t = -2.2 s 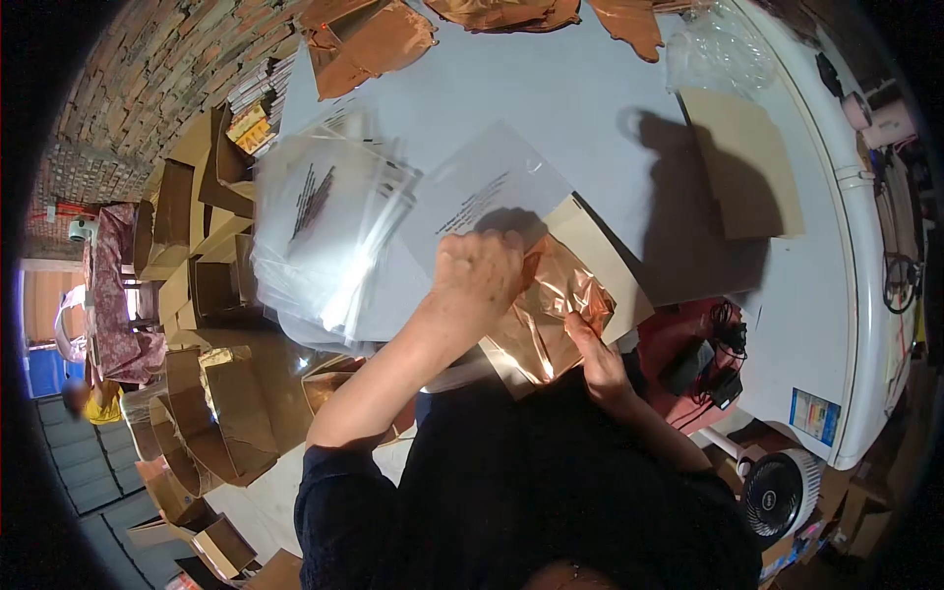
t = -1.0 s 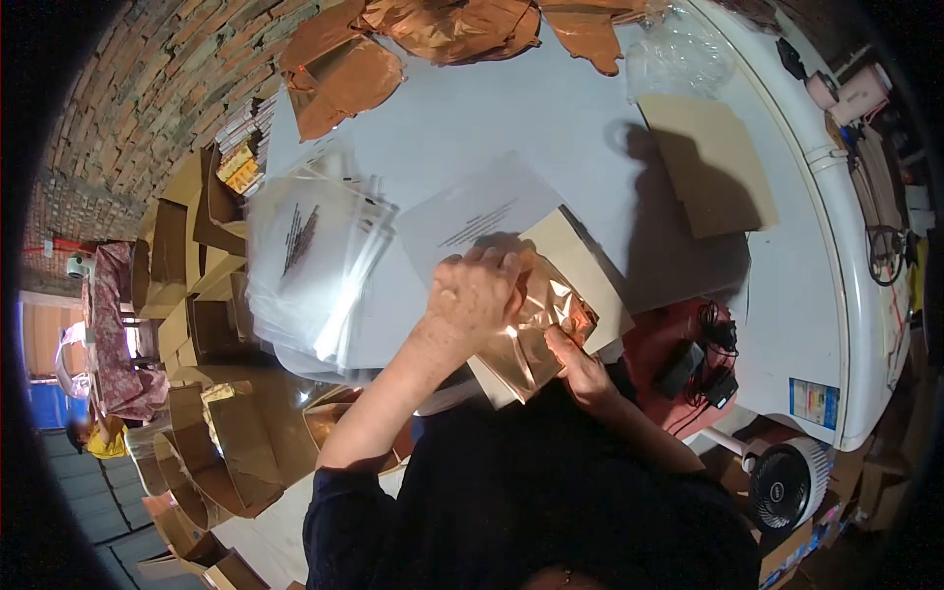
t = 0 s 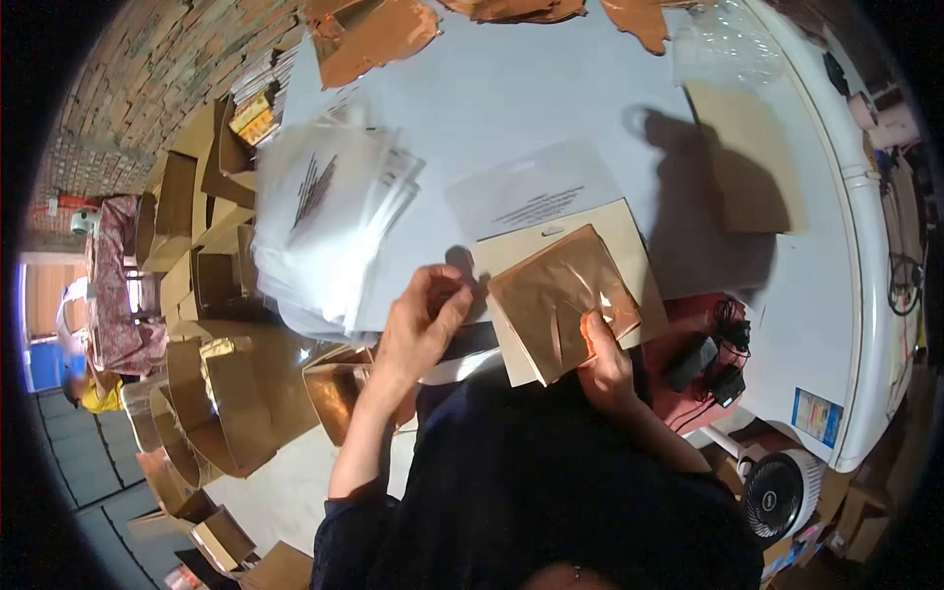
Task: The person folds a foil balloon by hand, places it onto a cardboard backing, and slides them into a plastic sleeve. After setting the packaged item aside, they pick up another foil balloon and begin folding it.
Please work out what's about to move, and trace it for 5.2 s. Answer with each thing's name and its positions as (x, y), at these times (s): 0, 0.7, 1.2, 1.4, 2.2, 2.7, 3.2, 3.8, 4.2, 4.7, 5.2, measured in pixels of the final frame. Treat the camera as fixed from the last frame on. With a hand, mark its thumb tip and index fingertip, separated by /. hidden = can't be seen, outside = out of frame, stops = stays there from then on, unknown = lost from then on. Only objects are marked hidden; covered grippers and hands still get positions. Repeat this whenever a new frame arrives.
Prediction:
folded copper foil balloon: (563, 302) (521, 345) (525, 341) (522, 332) (524, 341) (518, 345) (519, 332) (514, 290) stops
beige cardboard backing: (568, 292) (530, 334) (535, 335) (536, 331) (535, 352) (527, 354) (527, 335) (523, 288) stops
clear plastic sleeve: (538, 211) (518, 256) (526, 258) (525, 254) (534, 280) (525, 314) (526, 309) (522, 273) stops
left hand: (466, 295)/(457, 278) (456, 353)/(464, 343) (465, 350)/(478, 334) (465, 348)/(479, 337) (464, 363)/(474, 343) (455, 389)/(467, 390) (468, 405)/(474, 373) (475, 366)/(470, 345) (478, 361)/(475, 349) (473, 361)/(469, 347) (481, 368)/(470, 343)
right hand: (584, 339)/(575, 313) (584, 390)/(584, 373) (557, 405)/(559, 363) (545, 394)/(552, 359) (621, 345)/(615, 328) (598, 372)/(592, 368) (601, 375)/(590, 362) (599, 334)/(590, 334) (590, 351)/(587, 339) (590, 343)/(587, 330) (586, 345)/(584, 329)

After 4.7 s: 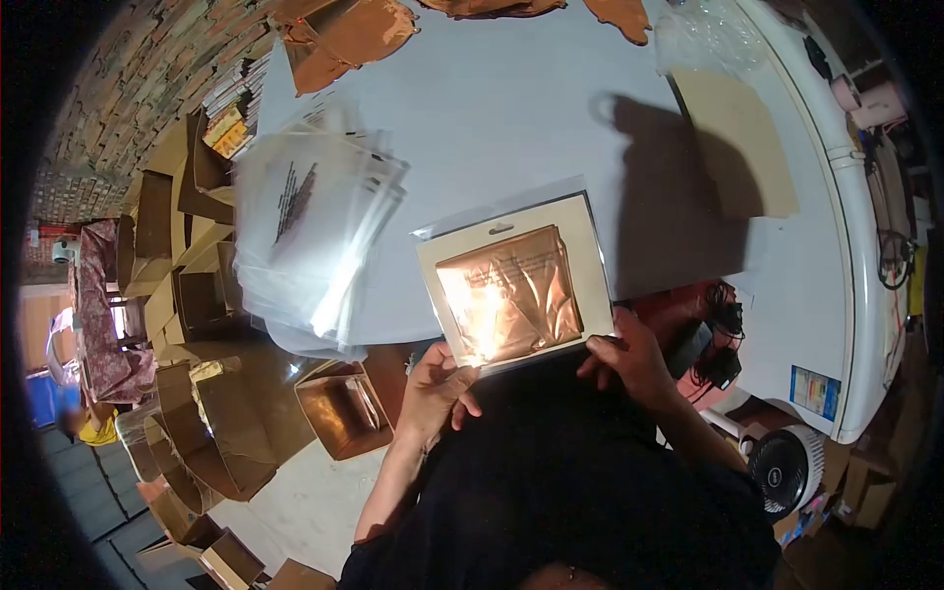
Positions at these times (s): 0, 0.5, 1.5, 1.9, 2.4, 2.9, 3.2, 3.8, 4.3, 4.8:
folded copper foil balloon: (509, 296) (509, 298) (502, 298) (504, 317) (532, 340) (531, 341) (529, 341) (518, 323) (519, 301) (511, 285)
beige cardboard backing: (516, 285) (513, 285) (509, 283) (509, 304) (536, 332) (539, 333) (534, 336) (526, 318) (526, 296) (516, 277)
clear plastic sleeve: (515, 274) (511, 276) (508, 278) (509, 301) (537, 326) (539, 327) (534, 329) (526, 313) (526, 296) (518, 282)
left hand: (474, 367)/(468, 353) (482, 374)/(468, 349) (480, 369)/(466, 349) (480, 388)/(473, 361) (487, 398)/(480, 354) (480, 398)/(474, 362) (486, 399)/(483, 360) (483, 390)/(481, 354) (489, 373)/(483, 346) (478, 357)/(473, 351)
right hand: (591, 340)/(587, 326) (587, 341)/(583, 325) (579, 340)/(581, 327) (578, 356)/(574, 345) (575, 259)/(572, 240) (546, 261)/(562, 259) (539, 270)/(555, 266) (511, 244)/(540, 241) (539, 210)/(554, 203) (636, 305)/(634, 297)

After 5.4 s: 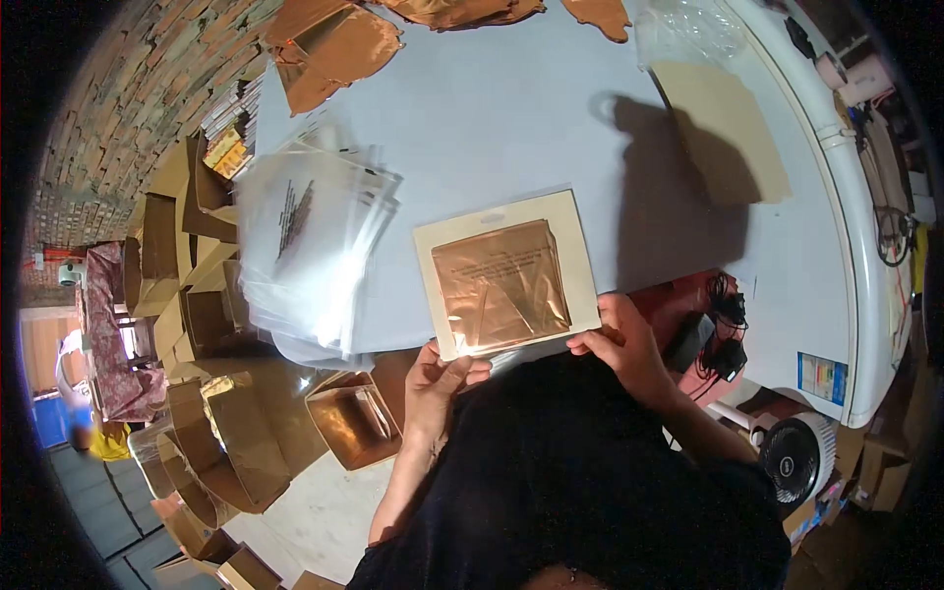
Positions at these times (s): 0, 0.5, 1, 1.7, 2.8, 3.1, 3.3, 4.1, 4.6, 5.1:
folded copper foil balloon: (500, 286) (503, 298) (495, 253) (496, 228) (493, 209) (490, 206) (492, 203) (496, 204) (495, 199) (489, 204)
beige cardboard backing: (506, 276) (507, 284) (502, 245) (499, 222) (498, 206) (498, 208) (500, 206) (504, 210) (502, 204) (498, 204)
clear plastic sleeve: (507, 279) (507, 286) (504, 251) (502, 230) (500, 215) (500, 215) (502, 215) (508, 218) (505, 211) (501, 211)
left hand: (465, 356)/(462, 348) (473, 362)/(464, 344) (454, 335)/(411, 291) (508, 297)/(506, 255) (506, 269)/(519, 235) (511, 276)/(518, 235) (531, 271)/(526, 207) (544, 235)/(547, 181) (545, 229)/(546, 176) (538, 226)/(534, 170)
right hand: (584, 333)/(586, 309) (583, 338)/(602, 301) (588, 287)/(601, 248) (554, 319)/(556, 302) (530, 327)/(521, 302) (529, 325)/(521, 303) (527, 322)/(522, 302) (668, 104)/(667, 98) (682, 25)/(677, 23) (684, 21)/(683, 21)

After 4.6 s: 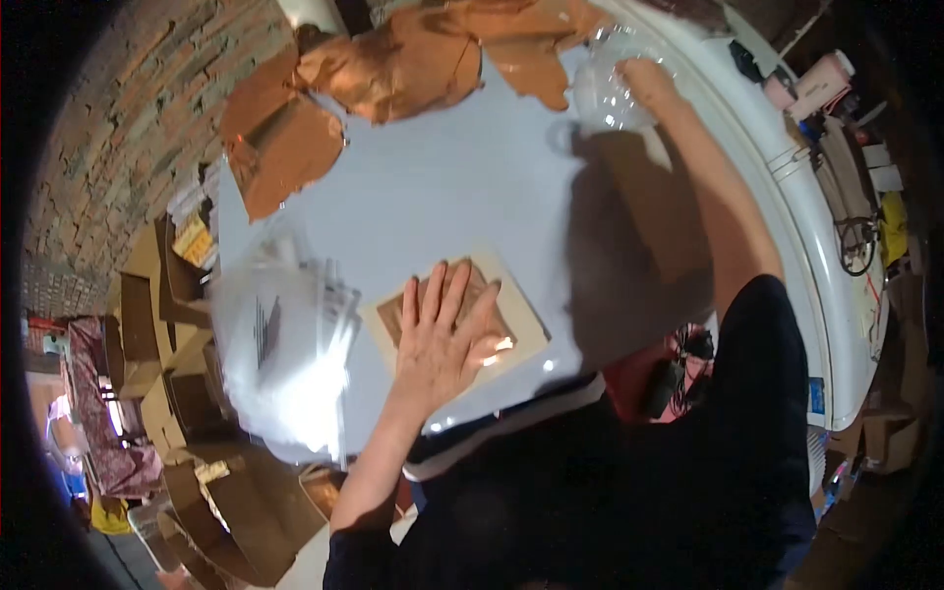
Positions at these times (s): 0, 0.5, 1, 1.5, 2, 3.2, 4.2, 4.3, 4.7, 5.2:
folded copper foil balloon: (448, 314) (444, 319) (442, 316) (446, 325) stops
left hand: (499, 337)/(494, 284) (492, 336)/(483, 280) (502, 360)/(479, 280) (492, 365)/(495, 301) (481, 350)/(484, 294) (473, 341)/(482, 301) (488, 354)/(488, 307) stops
right hand: (623, 77)/(618, 75) (624, 72)/(624, 71) (631, 61)/(631, 60) (625, 172)/(636, 164) (524, 403)/(515, 391) (513, 379)/(511, 375) (524, 365)/(532, 350) (518, 359)/(529, 339) (538, 389)/(547, 365) (536, 363)/(539, 354)

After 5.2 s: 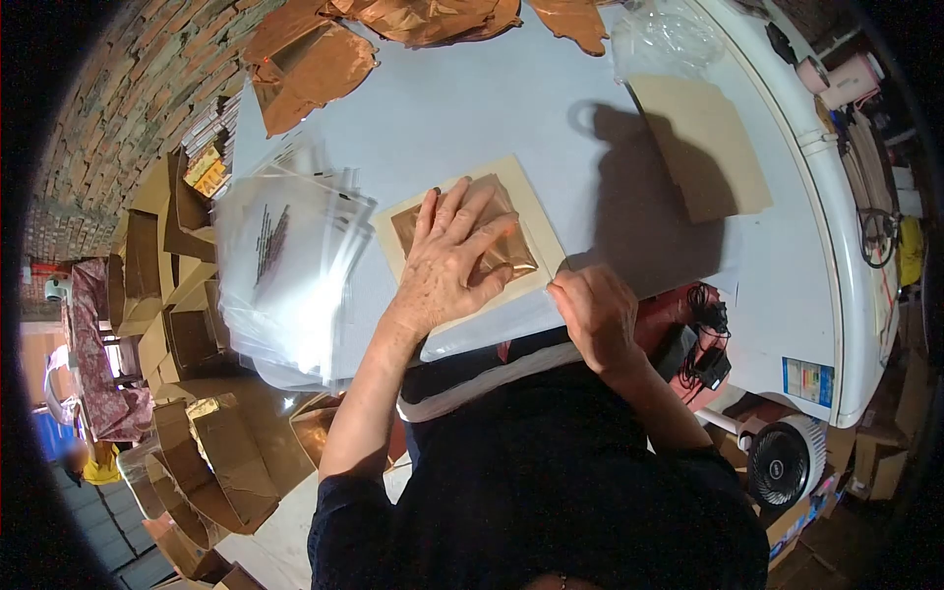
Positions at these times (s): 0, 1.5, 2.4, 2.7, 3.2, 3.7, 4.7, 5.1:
folded copper foil balloon: (465, 240) (458, 217) (461, 212) (461, 212) (461, 212) (461, 213) (470, 250) (470, 252)
beige cardboard backing: (470, 239) (467, 220) (469, 214) (470, 213) (470, 214) (470, 215) (476, 250) (476, 251)
clear plastic sleeve: (474, 246) (470, 228) (472, 221) (473, 220) (473, 221) (473, 222) (478, 257) (478, 258)
thin adhesive liner strip: hidden hidden (527, 278) (527, 277) (527, 278) (466, 396) hidden hidden
left hand: (509, 273)/(510, 222) (492, 244)/(517, 207) (508, 244)/(519, 204) (505, 243)/(519, 203) (505, 245)/(518, 204) (505, 243)/(517, 205) (517, 285)/(535, 243) (511, 270)/(521, 223)
right hand: (555, 291)/(560, 279) (584, 287)/(574, 266) (591, 288)/(577, 271) (592, 288)/(580, 274) (573, 274)/(575, 263) (528, 491)/(527, 492) (567, 312)/(573, 307) (558, 296)/(569, 290)

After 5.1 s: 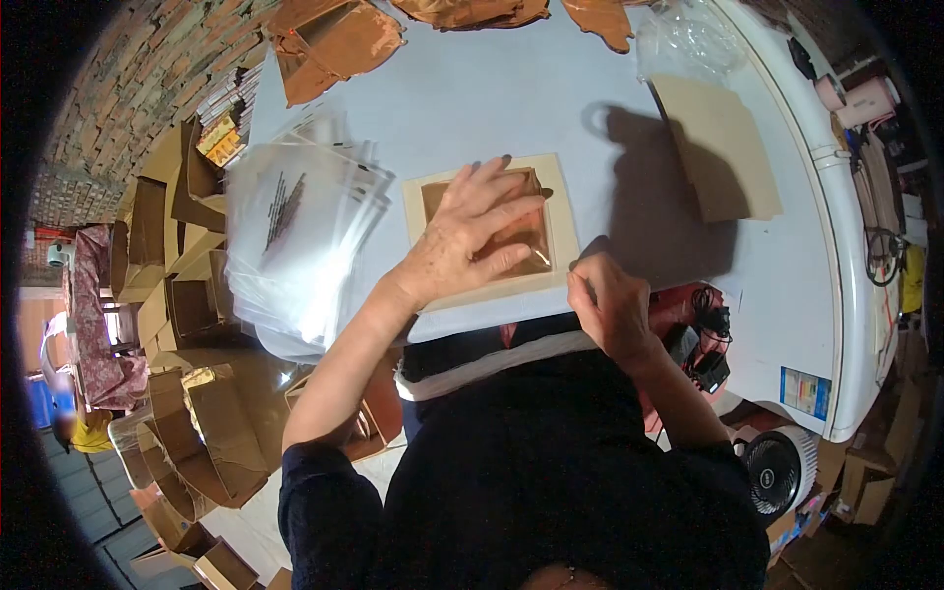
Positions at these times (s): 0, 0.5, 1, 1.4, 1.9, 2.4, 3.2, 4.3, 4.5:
folded copper foil balloon: (487, 229) (483, 229) (485, 224) (490, 218) (467, 257) (471, 274) (392, 294) hidden hidden
beige cardboard backing: (493, 229) (488, 231) (487, 228) (492, 220) (470, 257) (470, 268) (381, 280) hidden hidden
clear plastic sleeve: (494, 236) (490, 237) (487, 231) (492, 220) (470, 257) (470, 268) (381, 280) hidden hidden
left hand: (527, 250)/(539, 204) (445, 318)/(424, 297) (438, 287)/(423, 287) (437, 275)/(422, 264) (437, 339)/(418, 319) (445, 357)/(424, 343) (324, 344)/(321, 325) (233, 376)/(237, 378) (179, 342)/(177, 339)
right hand: (570, 280)/(581, 275) (573, 274)/(579, 273) (565, 270)/(576, 267) (575, 258)/(581, 230) (580, 261)/(579, 236) (570, 252)/(569, 234) (517, 255)/(505, 243) unknown

